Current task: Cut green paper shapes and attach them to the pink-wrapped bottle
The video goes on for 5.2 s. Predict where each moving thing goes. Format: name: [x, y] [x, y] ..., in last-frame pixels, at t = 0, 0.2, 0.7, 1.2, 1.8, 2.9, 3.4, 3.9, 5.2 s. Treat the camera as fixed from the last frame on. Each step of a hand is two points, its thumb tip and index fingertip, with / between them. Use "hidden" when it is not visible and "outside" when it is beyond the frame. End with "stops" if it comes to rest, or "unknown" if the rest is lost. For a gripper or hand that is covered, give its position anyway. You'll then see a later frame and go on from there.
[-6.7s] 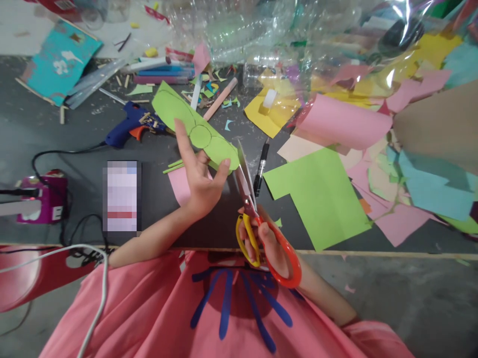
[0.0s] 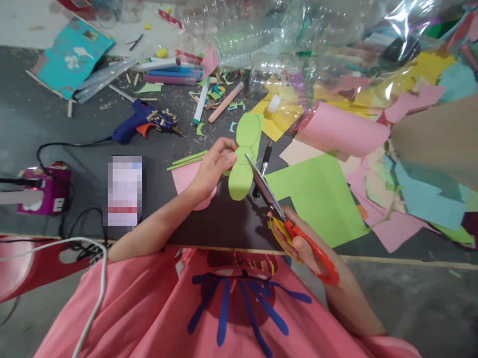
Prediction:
green paper bow shape: [243, 156] [242, 156] [245, 160] [243, 159] [244, 162] [240, 166] [241, 163] [241, 163] [239, 170]
left hand: [242, 154]/[238, 152] [247, 160]/[238, 173] [253, 165]/[238, 181] [252, 165]/[237, 179] [252, 165]/[229, 181] [258, 177]/[234, 191] [249, 172]/[236, 186] [244, 159]/[228, 174] [245, 163]/[231, 176]
right hand: [295, 236]/[271, 216] [293, 239]/[277, 217] [300, 233]/[265, 215] [300, 234]/[256, 216] stops

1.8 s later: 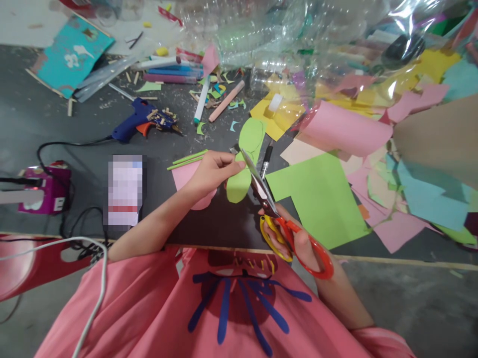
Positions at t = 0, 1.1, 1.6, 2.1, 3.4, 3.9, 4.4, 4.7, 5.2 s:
green paper bow shape: [245, 161] [241, 165] [242, 163] [242, 163] [240, 169] [239, 169] [250, 175] [249, 174] [258, 169]
left hand: [253, 165]/[229, 180] [258, 177]/[235, 191] [250, 172]/[237, 185] [244, 159]/[228, 174] [246, 162]/[232, 176] [245, 164]/[231, 176] [261, 178]/[237, 191] [253, 164]/[237, 185] [252, 171]/[247, 188]

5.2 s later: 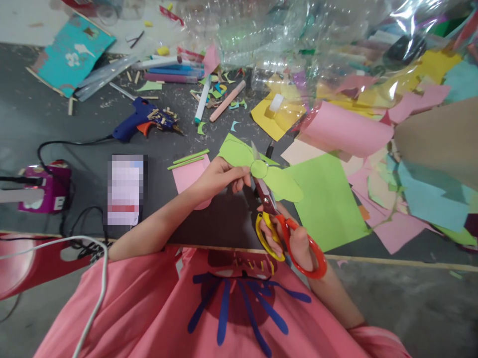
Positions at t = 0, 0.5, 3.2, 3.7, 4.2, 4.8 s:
green paper bow shape: [259, 169] [257, 170] [249, 195] [246, 194] [233, 190] [233, 196]
left hand: [252, 171]/[247, 188] [251, 171]/[245, 188] [258, 176]/[241, 189] [254, 176]/[241, 188] [245, 165]/[240, 180] [253, 171]/[239, 188]
right hand: [306, 232]/[256, 212] [301, 236]/[259, 214] [288, 241]/[261, 219] [291, 239]/[260, 215] [294, 237]/[261, 213] [298, 237]/[260, 213]

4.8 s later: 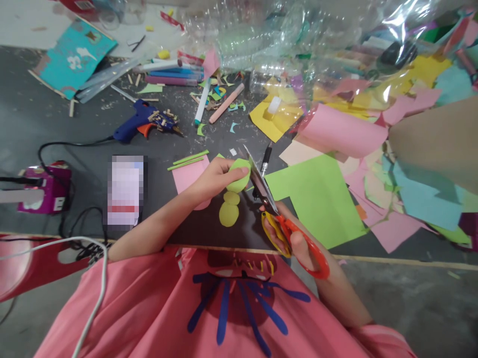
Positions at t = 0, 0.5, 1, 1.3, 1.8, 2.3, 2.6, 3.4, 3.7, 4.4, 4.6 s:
red and yellow scissors: [276, 216] [280, 217] [298, 207] [331, 181] [335, 173] [342, 174] stops
green paper bow shape: [232, 196] [227, 192] [228, 183] [224, 173] [226, 171] [230, 170] [239, 178] [258, 157] stops
blue hot glue gun: [146, 115] [146, 115] [146, 115] [146, 115] [146, 115] [146, 115] [146, 115] [146, 115] [146, 117] [208, 119] [212, 126]
left hand: [252, 171]/[238, 188] [249, 169]/[240, 184] [238, 150]/[237, 166] [229, 142]/[232, 156] [226, 141]/[232, 151] [227, 136]/[236, 148] [240, 146]/[247, 152] [150, 118]/[130, 99] [162, 133]/[134, 127] [215, 142]/[203, 120] [213, 146]/[205, 125]
right hand: [296, 234]/[259, 213] [300, 234]/[262, 215] [292, 222]/[281, 205] [322, 194]/[328, 179] [320, 168]/[316, 163] [236, 192]/[243, 180] [243, 187]/[237, 174] [256, 165]/[255, 142] [256, 167]/[258, 134] [258, 168]/[262, 128] [258, 168]/[260, 130]

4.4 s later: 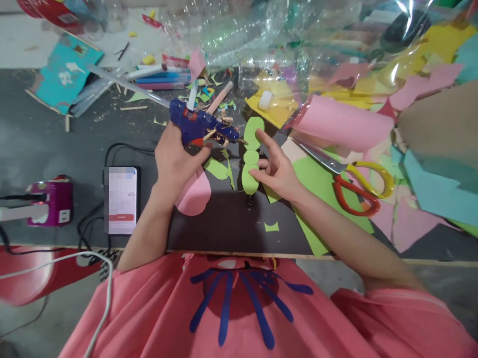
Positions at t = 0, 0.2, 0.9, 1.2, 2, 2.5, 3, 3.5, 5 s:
blue hot glue gun: [196, 123] [202, 130] [207, 136] [207, 137] [197, 130] [207, 137] [211, 140] [206, 138] [211, 146]
left hand: [206, 146]/[191, 125] [205, 151]/[195, 129] [202, 154]/[196, 136] [201, 155]/[194, 131] [200, 151]/[190, 130] [200, 155]/[194, 131] [200, 155]/[195, 135] [197, 153]/[189, 131] [200, 155]/[194, 138]

